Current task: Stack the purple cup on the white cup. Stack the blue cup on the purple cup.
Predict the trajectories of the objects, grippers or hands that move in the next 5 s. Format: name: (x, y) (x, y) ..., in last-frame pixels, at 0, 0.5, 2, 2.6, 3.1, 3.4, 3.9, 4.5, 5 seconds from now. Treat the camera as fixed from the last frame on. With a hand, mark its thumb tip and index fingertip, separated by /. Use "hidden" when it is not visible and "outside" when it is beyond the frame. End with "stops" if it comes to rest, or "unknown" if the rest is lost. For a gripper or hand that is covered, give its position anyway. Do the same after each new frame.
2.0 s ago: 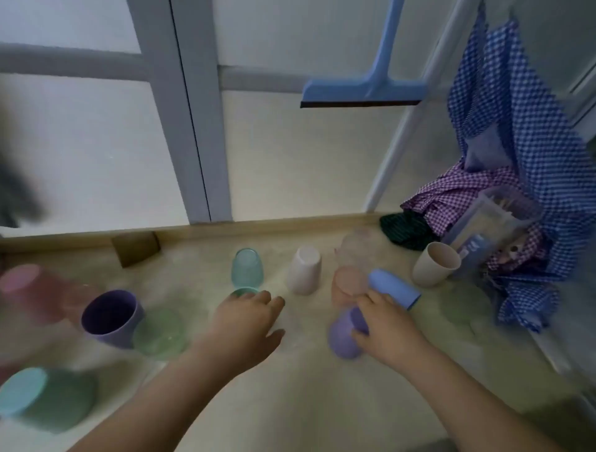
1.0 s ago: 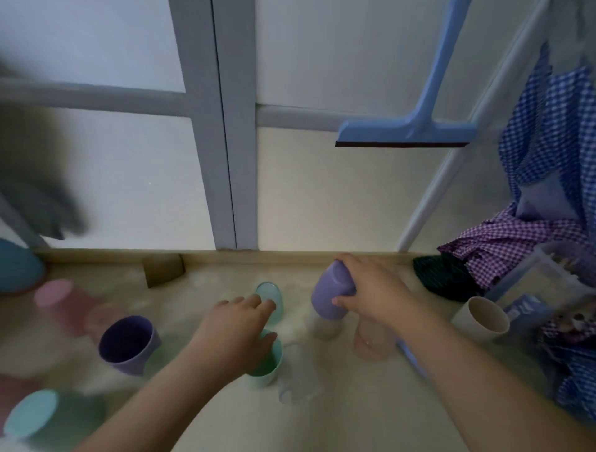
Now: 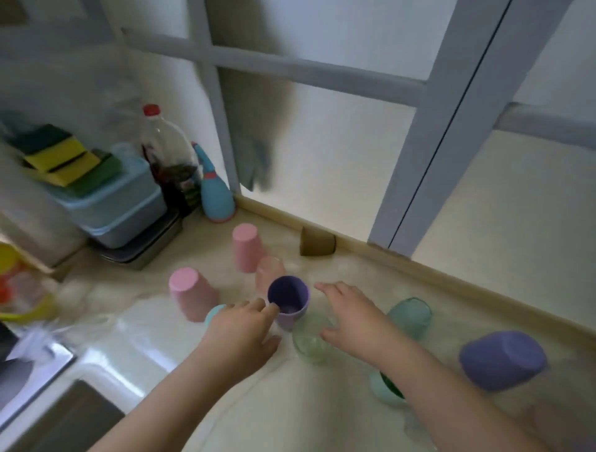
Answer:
purple plastic cup: (289, 300) (282, 291) (535, 331) (490, 346) stops
blue plastic cup: outside outside outside outside outside outside outside (551, 351) (551, 351)
left hand: (283, 330)/(282, 305) (225, 342)/(224, 318) (575, 361)/(570, 301) outside outside outside outside (410, 301)/(402, 266) (197, 277)/(201, 250)
right hand: (315, 327)/(312, 279) (267, 307)/(283, 269) outside outside outside outside outside (426, 343)/(427, 309) (239, 290)/(250, 267)

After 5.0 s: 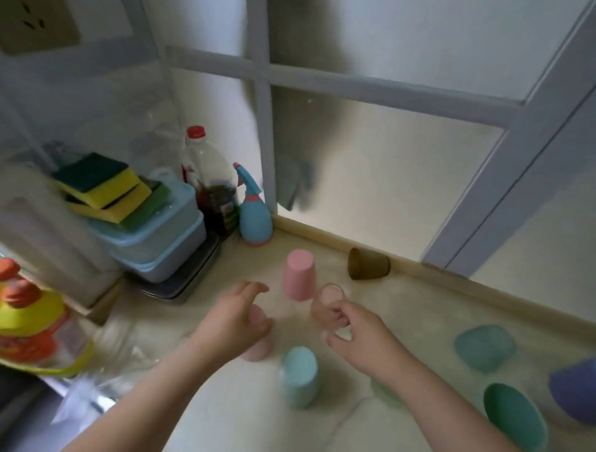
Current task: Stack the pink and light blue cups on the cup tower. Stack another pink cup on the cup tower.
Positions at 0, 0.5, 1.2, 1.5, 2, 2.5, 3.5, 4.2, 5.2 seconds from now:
light blue-green plastic cup: (300, 377) (296, 377) (366, 345) outside outside outside stops
pink plastic cup: (257, 334) (255, 329) (319, 302) (504, 299) outside outside outside stops
pink plastic cup: (300, 274) (300, 274) (300, 274) (300, 274) (300, 274) (300, 274) (300, 274) (306, 282) (505, 368)
left hand: (271, 319)/(268, 286) (257, 338)/(248, 300) (335, 327)/(324, 276) (543, 329)/(550, 262) outside outside (403, 287)/(396, 265) (310, 272)/(314, 247) (544, 380)/(553, 323)
right hand: (321, 331)/(324, 303) (290, 356)/(298, 317) (363, 376)/(375, 322) outside outside outside (471, 328)/(469, 310) (362, 289)/(364, 273) (563, 421)/(557, 388)

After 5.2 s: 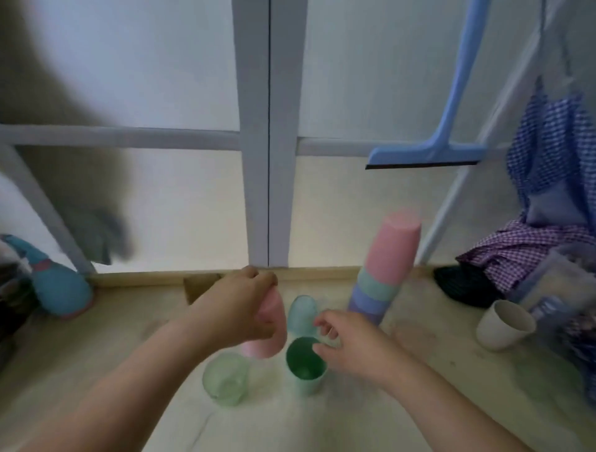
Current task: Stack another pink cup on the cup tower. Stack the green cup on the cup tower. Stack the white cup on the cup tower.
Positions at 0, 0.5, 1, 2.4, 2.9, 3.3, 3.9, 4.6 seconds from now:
pink plastic cup: (266, 324) (431, 308) (419, 196) (394, 249) stops
mint green plastic cup: (306, 364) (306, 364) (306, 364) (328, 319) (363, 315) (473, 135) (408, 197) (407, 213)
left hand: (278, 321)/(281, 278) (466, 305)/(452, 253) (453, 187)/(443, 148) (339, 341)/(315, 289) (387, 363)/(340, 306) (359, 288)/(358, 271) (393, 309)/(385, 288) (519, 338)/(511, 311)
right hand: (309, 343)/(309, 321) (478, 352)/(466, 330) (465, 306)/(454, 285) (362, 352)/(352, 311) (393, 328)/(377, 282) (480, 137)/(491, 90) (422, 207)/(424, 170) (584, 359)/(584, 341)

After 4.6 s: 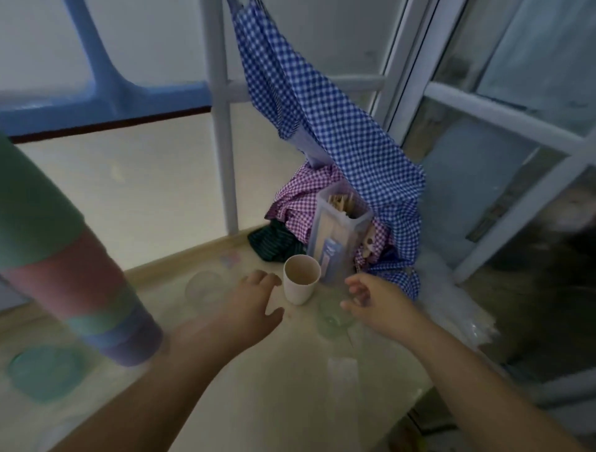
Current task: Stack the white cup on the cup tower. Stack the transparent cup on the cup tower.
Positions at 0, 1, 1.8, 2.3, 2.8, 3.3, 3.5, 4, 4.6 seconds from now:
off-white plastic cup: (301, 279) (247, 248) (17, 23) outside outside stops
translucent green cup: (334, 315) (334, 315) (334, 315) (334, 315) (334, 315) (334, 315) (334, 315) (335, 316) (249, 335)
left hand: (285, 305)/(281, 275) (259, 264)/(217, 244) (31, 282)/(9, 268) outside (90, 379)/(82, 361) (197, 369)/(189, 348) (231, 358)/(223, 337) (292, 344)/(283, 323) (257, 357)/(223, 324)
right hand: (337, 304)/(343, 282) (269, 226)/(261, 244) outside outside (158, 302)/(168, 265) (248, 362)/(249, 330) (282, 347)/(281, 318) (332, 333)/(339, 285) (249, 324)/(252, 311)

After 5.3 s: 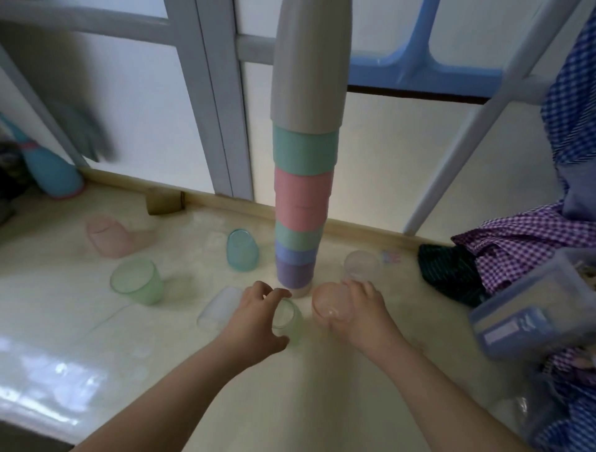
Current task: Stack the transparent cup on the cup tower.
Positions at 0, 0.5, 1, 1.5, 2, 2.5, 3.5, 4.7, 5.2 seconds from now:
translucent green cup: (285, 319) (291, 333) (290, 350) stops
translucent pink cup: (332, 304) (336, 302) (321, 290) (282, 308) (295, 326) (289, 340) stops
clear plastic cup: (361, 267) (361, 267) (361, 267) (361, 267) (361, 267) (360, 269) (329, 309) (273, 324) (273, 324)
clear plastic cup: (220, 308) (220, 308) (220, 308) (220, 308) (220, 308) (220, 308) (220, 308) (226, 307) (189, 291)
left hand: (291, 334)/(291, 286) (298, 347)/(294, 297) (311, 301)/(307, 269) (283, 321)/(281, 273) (298, 342)/(295, 296) (312, 312)/(306, 279) (328, 327)/(315, 277) (231, 317)/(207, 298) (173, 314)/(188, 280)
right hand: (325, 316)/(341, 279) (318, 307)/(343, 281) (327, 298)/(334, 276) (322, 309)/(331, 290) (337, 332)/(346, 310) (346, 274)/(372, 237) (353, 307)/(334, 302) (229, 287)/(228, 268) (193, 287)/(231, 273)

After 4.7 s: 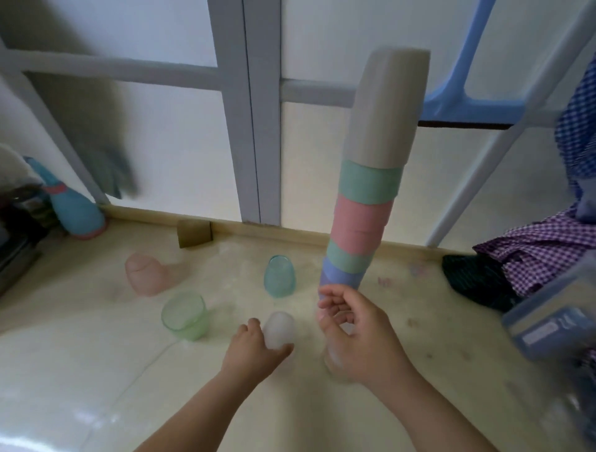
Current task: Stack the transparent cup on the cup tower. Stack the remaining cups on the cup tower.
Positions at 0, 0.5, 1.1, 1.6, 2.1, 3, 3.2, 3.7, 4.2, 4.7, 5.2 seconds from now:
clear plastic cup: (278, 335) (256, 323) (369, 318) (345, 332) hidden hidden hidden (353, 347) (353, 347) (353, 347) hidden
translucent teal cup: (279, 276) (279, 276) (279, 276) (279, 276) (278, 276) (243, 299) (246, 292) (394, 294) (365, 315) (359, 334) (359, 334)
translucent pink cup: (147, 274) (147, 274) (147, 274) (147, 274) (147, 274) (145, 272) (148, 253) (263, 259) (285, 275) (384, 308) (377, 312)
left hand: (289, 344)/(259, 327) (251, 346)/(251, 310) (278, 340)/(283, 316) (239, 326)/(238, 307) (168, 294)/(170, 278) (147, 278)/(135, 252) (154, 265)/(137, 234) (274, 282)/(260, 224) (299, 303)/(279, 226) (398, 324)/(396, 254) (220, 323)/(208, 281)
right hand: (317, 315)/(312, 297) (259, 317)/(288, 300) (351, 331)/(371, 303) (324, 303)/(356, 271) (257, 279)/(286, 248) (216, 304)/(230, 264) (215, 298)/(237, 248) (367, 311)/(396, 252) (343, 331)/(374, 275) (393, 378)/(399, 356) (256, 395)/(253, 379)

